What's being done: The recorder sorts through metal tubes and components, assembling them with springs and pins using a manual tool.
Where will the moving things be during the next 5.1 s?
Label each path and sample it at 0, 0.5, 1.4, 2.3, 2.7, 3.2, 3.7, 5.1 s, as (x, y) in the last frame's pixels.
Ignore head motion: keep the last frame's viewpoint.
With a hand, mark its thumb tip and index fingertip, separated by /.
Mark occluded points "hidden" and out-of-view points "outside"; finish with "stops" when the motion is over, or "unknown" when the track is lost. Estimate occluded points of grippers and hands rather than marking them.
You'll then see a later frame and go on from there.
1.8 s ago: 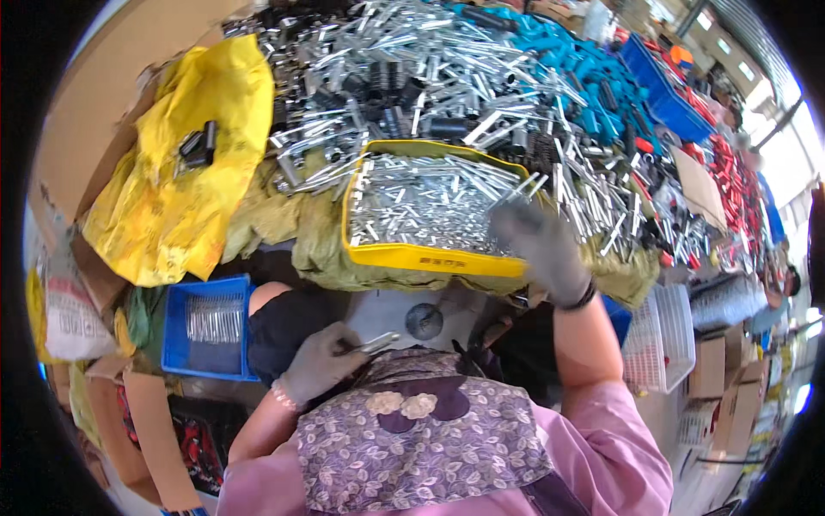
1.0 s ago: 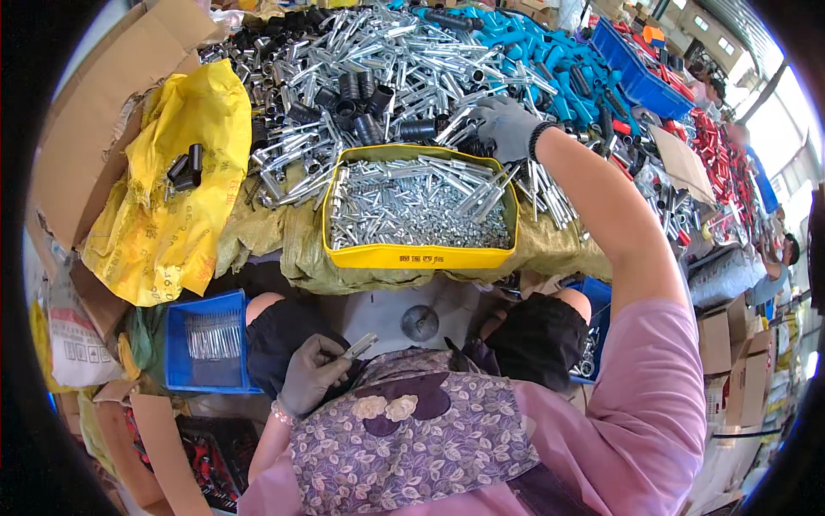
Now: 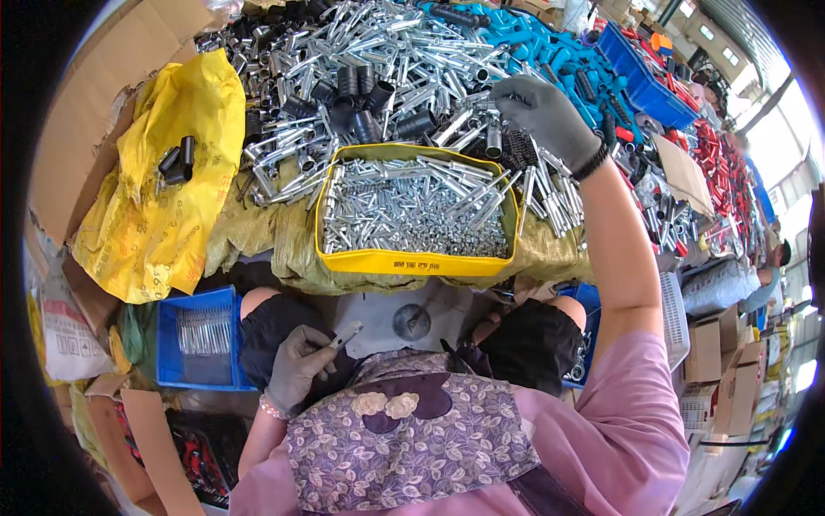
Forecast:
slotted silver metal tube: (346, 335) (351, 336) (341, 340) (344, 335) (318, 161) (433, 155) (444, 163) (431, 153)
left hand: (333, 350)/(327, 345) (338, 347)/(334, 345) (325, 352)/(323, 350) (325, 345)/(330, 335) (346, 212)/(339, 189) (431, 202)/(424, 175) (401, 181)/(408, 167) (413, 193)/(421, 167)
right hand: (498, 113)/(493, 107) (469, 163)/(461, 153) (475, 124)/(471, 117) (457, 132)/(457, 134) (468, 129)/(462, 141) (471, 174)/(475, 154) (465, 141)/(449, 161) (444, 169)/(441, 141)

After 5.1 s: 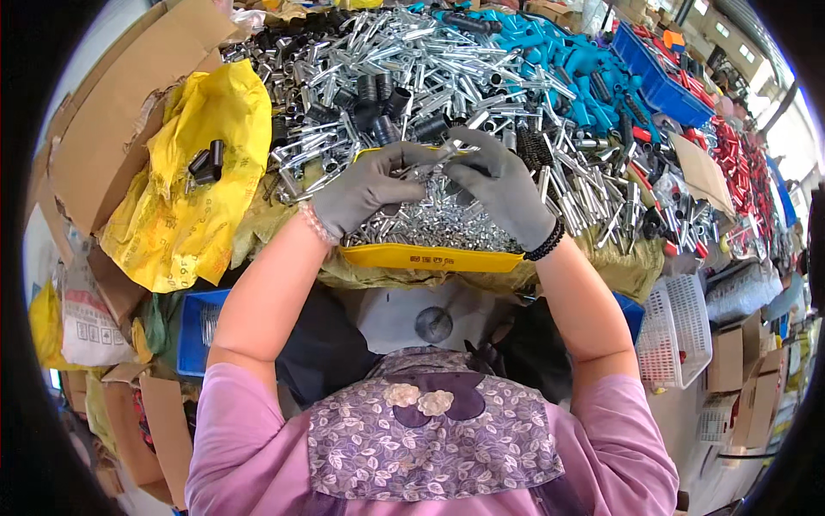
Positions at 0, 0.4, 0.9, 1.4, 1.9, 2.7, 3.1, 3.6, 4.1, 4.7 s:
slotted silver metal tube: (441, 154) (426, 148) (435, 164) (405, 162) (381, 295) (194, 315) (204, 315) (220, 315) (243, 316) (389, 329)
thin metal plunger rod: hidden hidden hidden hidden hidden hidden hidden hidden (273, 334) (440, 322)
dark coil spring: hidden (468, 171) (476, 176) (540, 154) (426, 298) hidden hidden hidden hidden hidden
left hand: (424, 191)/(432, 167) (427, 174)/(430, 167) (449, 182)/(437, 185) (429, 184)/(399, 190) (384, 312)/(371, 288) (209, 324)/(206, 313) (211, 318)/(206, 320) (204, 321)/(197, 324) (266, 350)/(260, 344) (380, 351)/(379, 324)
right hand: (453, 169)/(451, 142) (469, 164)/(463, 154) (458, 173)/(459, 160) (519, 154)/(522, 139) (440, 303)/(429, 282) (328, 316)/(318, 283) (393, 314)/(390, 307) (394, 316)/(391, 314) (307, 334)/(304, 316) (457, 328)/(453, 323)

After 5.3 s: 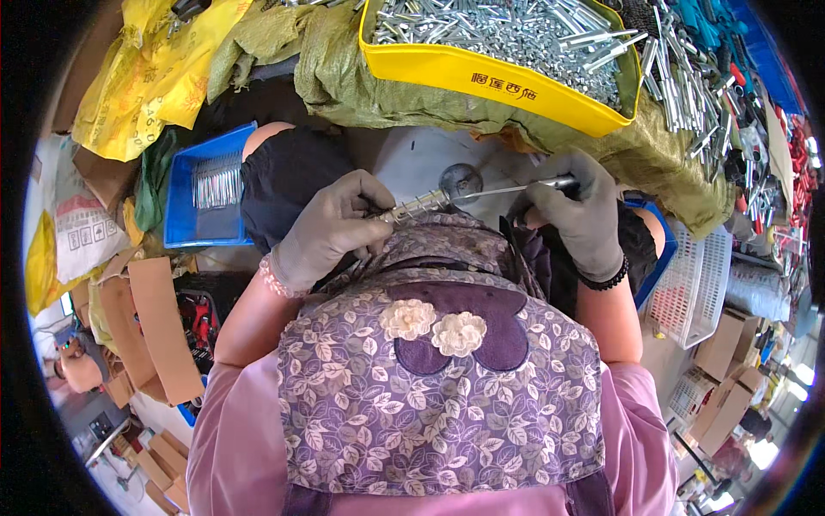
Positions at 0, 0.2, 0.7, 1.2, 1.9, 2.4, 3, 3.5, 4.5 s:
slotted silver metal tube: (415, 206) (410, 206) (422, 217) (438, 218) (452, 211) (418, 139) (386, 170) (394, 231) hidden
thin metal plunger rod: (511, 188) (499, 180) (498, 192) (497, 198) (473, 150) (453, 115) (437, 136) hidden hidden
teal plastic barrel: hidden hidden hidden hidden hidden hidden (707, 29) (476, 203) (396, 188)
left hand: (388, 227)/(387, 206) (386, 227)/(383, 208) (402, 239)/(397, 213) (410, 243)/(406, 214) (423, 232)/(419, 209) (384, 174)/(382, 147) (361, 168)/(362, 172) (389, 213)/(386, 222) (382, 200)/(402, 203)
right hand: (531, 190)/(534, 184) (521, 179)/(524, 172) (490, 201)/(498, 194) (484, 206)/(492, 197) (495, 194)/(483, 192) (674, 7)/(678, 11) (725, 24)/(720, 8) (511, 191)/(504, 184) (472, 30)/(463, 15)

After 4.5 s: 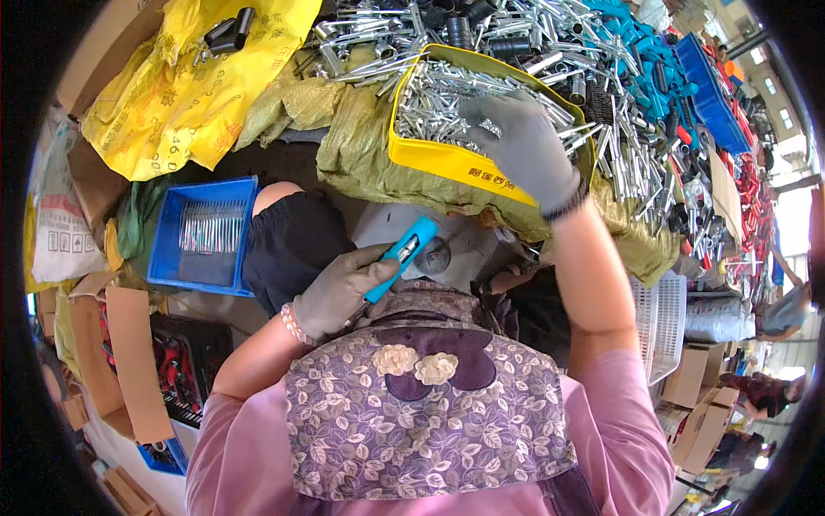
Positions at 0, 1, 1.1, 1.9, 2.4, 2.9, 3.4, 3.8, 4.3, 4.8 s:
slotted silver metal tube: hidden hidden hidden hidden (372, 298) (415, 277) (407, 291) (401, 302) (396, 302) (379, 293)
teal plastic barrel: (404, 255) (401, 256) (400, 255) (409, 274) (419, 233) (456, 200) (442, 212) (432, 231) (432, 213) (407, 206)
left hand: (397, 264)/(404, 268) (398, 277)/(403, 270) (399, 279)/(402, 269) (404, 297)/(419, 279) (403, 239)/(417, 221) (447, 201)/(454, 183) (445, 239)/(440, 203) (422, 216)/(437, 234) (400, 182)/(451, 216) (368, 189)/(430, 204)
right hand: (473, 132)/(468, 119) (433, 217)/(438, 222) (429, 225)/(435, 225) (413, 282)/(420, 259) (527, 156)/(523, 147) (489, 208)/(485, 194) (449, 237)/(461, 216) (553, 168)/(557, 166) (473, 220)/(474, 210) (414, 224)/(403, 226)

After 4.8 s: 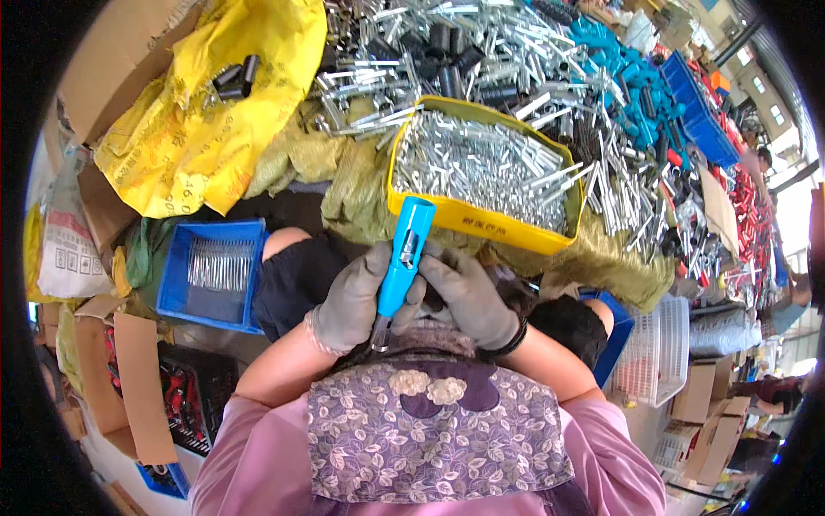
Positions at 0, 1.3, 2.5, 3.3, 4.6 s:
slotted silver metal tube: (380, 334) (303, 338) hidden hidden hidden
teal plastic barrel: (405, 255) (329, 279) (445, 292) (433, 281) (433, 262)
black cylindrical sleeve: hidden (346, 223) (464, 258) (453, 245) (448, 256)
left hand: (368, 243)/(425, 252) (302, 283)/(347, 290) (464, 269)/(460, 276) (447, 255)/(441, 273) (450, 274)/(443, 248)
right hand: (411, 271)/(402, 273) (361, 220)/(359, 186) (591, 121)/(592, 122) (611, 140)/(610, 144) (566, 191)/(553, 178)

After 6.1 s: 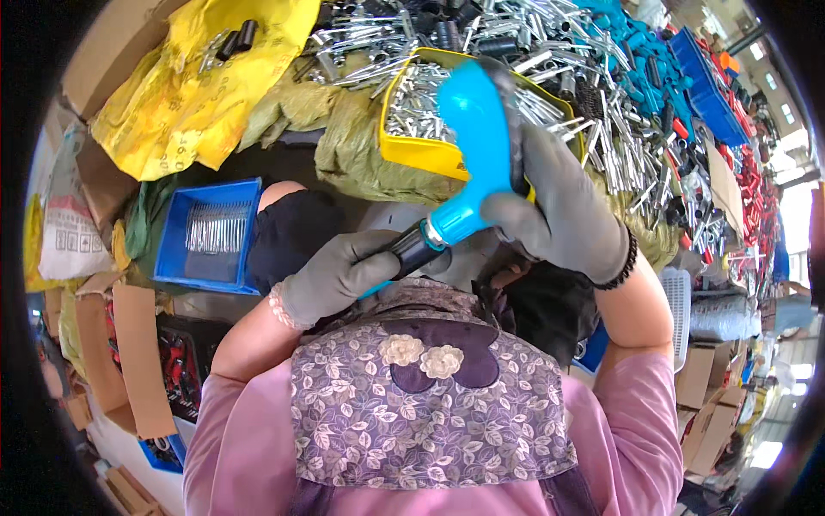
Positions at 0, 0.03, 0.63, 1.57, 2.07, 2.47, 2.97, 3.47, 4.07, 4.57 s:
teal plastic barrel: (378, 283) (372, 287) (369, 249) (377, 254) (379, 259) (382, 261) (375, 282) (386, 248) (256, 235) (172, 260)
black cylindrical sleeve: (412, 248) (409, 249) (411, 229) (414, 235) (420, 243) (425, 247) (404, 288) (416, 247) (252, 211) (150, 259)
teal and black pistol-grip handle: (485, 152) (482, 155) (502, 171) (521, 219) (514, 188) (530, 159) (478, 284) (480, 269) (214, 137) (104, 239)
left hand: (407, 266)/(417, 251) (397, 263)/(411, 256) (408, 249)/(406, 223) (418, 263)/(413, 224) (421, 267)/(416, 223) (415, 274)/(420, 250) (397, 315)/(430, 247) (375, 277)/(403, 225) (283, 239)/(285, 211) (191, 243)/(186, 225)
right hand: (504, 186)/(493, 125) (500, 199)/(485, 143) (499, 227)/(503, 135) (519, 250)/(500, 165) (507, 229)/(534, 131) (536, 254)/(526, 214) (489, 287)/(472, 254) (469, 285)/(454, 266) (229, 219)/(180, 112) (149, 101)/(147, 66)

